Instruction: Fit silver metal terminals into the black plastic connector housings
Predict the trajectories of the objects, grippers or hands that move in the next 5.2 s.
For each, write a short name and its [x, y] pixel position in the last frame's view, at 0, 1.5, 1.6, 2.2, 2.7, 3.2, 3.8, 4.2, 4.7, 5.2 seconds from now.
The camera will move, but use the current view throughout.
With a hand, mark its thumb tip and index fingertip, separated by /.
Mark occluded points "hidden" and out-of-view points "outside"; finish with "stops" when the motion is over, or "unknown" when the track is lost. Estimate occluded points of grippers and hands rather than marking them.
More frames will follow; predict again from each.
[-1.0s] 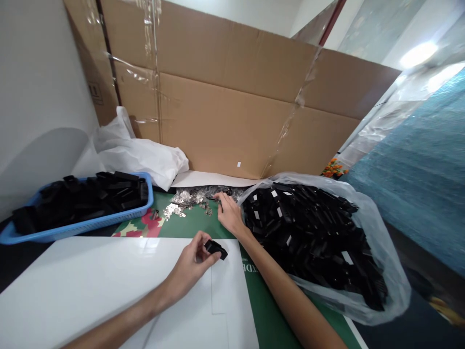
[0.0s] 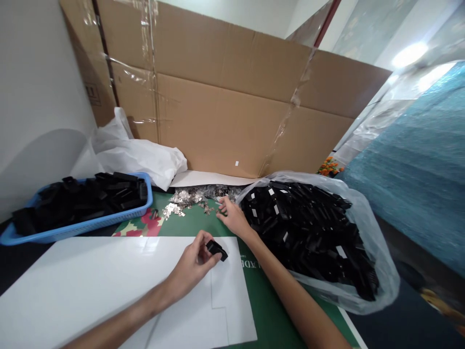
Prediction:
black plastic connector housing: [217, 250] [215, 248] [215, 247] [212, 252] [219, 249] [214, 249] [215, 252] [209, 253] stops
small white label: [220, 206] [231, 237] [233, 238] [238, 239] [242, 231] [237, 237] [235, 238] [230, 242] [220, 253] [219, 256]
silver metal terminal: [219, 210] [221, 238] [222, 235] [228, 239] [230, 232] [225, 236] [226, 237] [220, 240] [217, 243] hidden
left hand: [220, 252]/[214, 244] [218, 252]/[218, 244] [218, 251]/[217, 244] [215, 252]/[213, 236] [213, 255]/[220, 239] [209, 258]/[225, 251] [216, 259]/[222, 241] [215, 255]/[215, 248] [209, 254]/[212, 246] [209, 253]/[215, 247]
right hand: [219, 214]/[218, 204] [224, 234]/[229, 238] [226, 234]/[231, 238] [229, 236]/[238, 240] [233, 225]/[240, 234] [228, 232]/[236, 238] [230, 236]/[235, 239] [227, 240]/[229, 242] [225, 250]/[218, 252] [227, 253]/[218, 254]

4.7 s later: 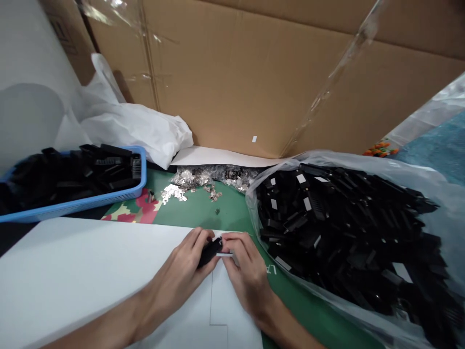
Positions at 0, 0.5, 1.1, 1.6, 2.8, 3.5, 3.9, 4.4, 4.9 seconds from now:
black plastic connector housing: [210, 251] [209, 252] [210, 248] [209, 241] [212, 250] [206, 251] [210, 252] [177, 236] [188, 247]
small white label: [225, 255] [223, 257] [231, 238] [230, 236] [239, 239] [230, 231] [234, 228] [222, 190] [208, 183]
left hand: [211, 251]/[214, 243] [210, 251]/[218, 245] [214, 249]/[222, 240] [212, 246]/[223, 243] [220, 244]/[223, 255] [216, 251]/[222, 240] [225, 261]/[228, 247] [198, 234]/[193, 225] [206, 247]/[198, 238]
right hand: [231, 250]/[221, 255] [233, 253]/[222, 256] [228, 242]/[231, 239] [229, 244]/[229, 237] [228, 255]/[238, 239] [228, 243]/[232, 230] [229, 239]/[234, 230] [220, 198]/[222, 195] [205, 188]/[204, 185]

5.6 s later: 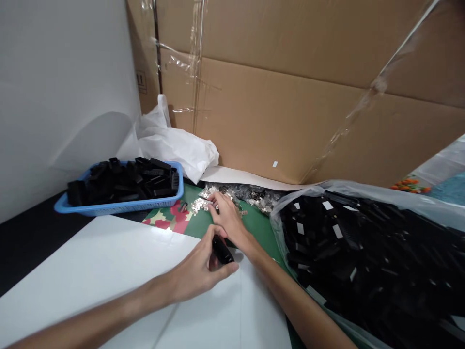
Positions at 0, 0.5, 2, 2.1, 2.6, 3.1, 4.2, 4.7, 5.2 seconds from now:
black plastic connector housing: [222, 249] [222, 247] [227, 254] [232, 260] [235, 272] [237, 284] [243, 309] [242, 291] [245, 300]
small white label: [208, 202] [209, 203] [258, 246] [268, 261] [274, 267] [269, 273] [273, 276] [269, 271] [270, 278]
silver metal terminal: hidden [206, 208] [247, 251] [256, 262] [258, 272] [255, 275] [260, 290] [258, 284] [258, 290]
left hand: [237, 262]/[225, 242] [231, 260]/[226, 240] [233, 262]/[238, 254] [233, 268]/[242, 256] [233, 279]/[247, 265] [239, 291]/[249, 277] [233, 306]/[260, 286] [232, 292]/[257, 273] [230, 294]/[260, 283]
right hand: [211, 207]/[208, 204] [211, 207]/[209, 202] [253, 246]/[257, 247] [259, 259]/[266, 261] [263, 272]/[273, 269] [261, 274]/[269, 274] [264, 296]/[273, 274] [264, 284]/[269, 271] [263, 297]/[269, 278]

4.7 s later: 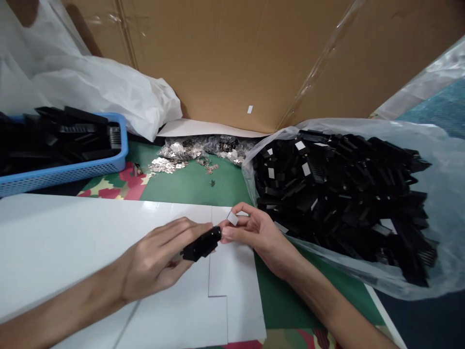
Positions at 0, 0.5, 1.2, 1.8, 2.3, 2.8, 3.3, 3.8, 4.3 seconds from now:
black plastic connector housing: [202, 244] [204, 251] [210, 256] [209, 249] [209, 252] [195, 209] [197, 211] [199, 213] [198, 225]
small white label: [232, 219] [233, 225] [238, 230] [240, 226] [243, 230] [234, 232] [227, 232] [238, 235] [249, 222]
left hand: [193, 246]/[216, 225] [191, 249]/[220, 233] [195, 249]/[227, 232] [192, 246]/[222, 233] [193, 250]/[224, 232] [206, 219]/[197, 227] [207, 213]/[193, 227] [208, 213]/[191, 231] [205, 233]/[209, 222]
right hand: [225, 232]/[233, 219] [223, 245]/[234, 225] [215, 240]/[234, 232] [222, 236]/[240, 228] [217, 235]/[242, 235] [221, 237]/[233, 232] [217, 230]/[223, 234] [222, 230]/[234, 236] [226, 227]/[243, 225]

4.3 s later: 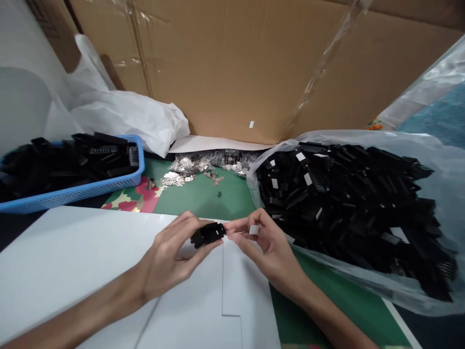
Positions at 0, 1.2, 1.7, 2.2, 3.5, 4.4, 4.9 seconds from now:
black plastic connector housing: [208, 234] [227, 223] [410, 163] hidden hidden hidden hidden
small white label: [254, 230] [252, 232] [415, 150] [312, 198] [248, 244] [241, 241] [216, 243]
left hand: [214, 241]/[217, 230] [217, 242]/[205, 218] [191, 256]/[195, 225] [196, 234]/[200, 217] unknown
right hand: [233, 235]/[249, 233] [242, 233]/[253, 230] [397, 153]/[408, 150] [309, 205]/[314, 196] [253, 251]/[247, 246] [239, 249]/[239, 247] [223, 241]/[216, 246]

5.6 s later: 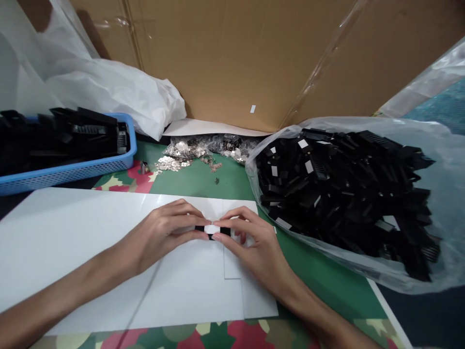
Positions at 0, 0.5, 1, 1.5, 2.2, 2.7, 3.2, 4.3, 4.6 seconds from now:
black plastic connector housing: [213, 231] [214, 231] [215, 229] [214, 230] [214, 225] [201, 212] [202, 226] [203, 235] [200, 242]
small metal spring terminal: [217, 180] [217, 180] [217, 180] [217, 180] [231, 206] [230, 216] [226, 226] [221, 245] [221, 242]
left hand: [204, 233]/[214, 225] [201, 234]/[221, 223] [209, 230]/[218, 223] [210, 239]/[220, 220] [205, 229]/[219, 214] [205, 221]/[202, 200] [212, 237]/[216, 223] [215, 248]/[208, 226] [207, 252]/[222, 241]
right hand: [217, 234]/[211, 225] [219, 233]/[212, 226] [219, 232]/[212, 223] [223, 200]/[221, 194] [234, 207]/[227, 201] [234, 215]/[223, 204] [235, 225]/[229, 229] [223, 258]/[215, 234] [222, 254]/[222, 214]

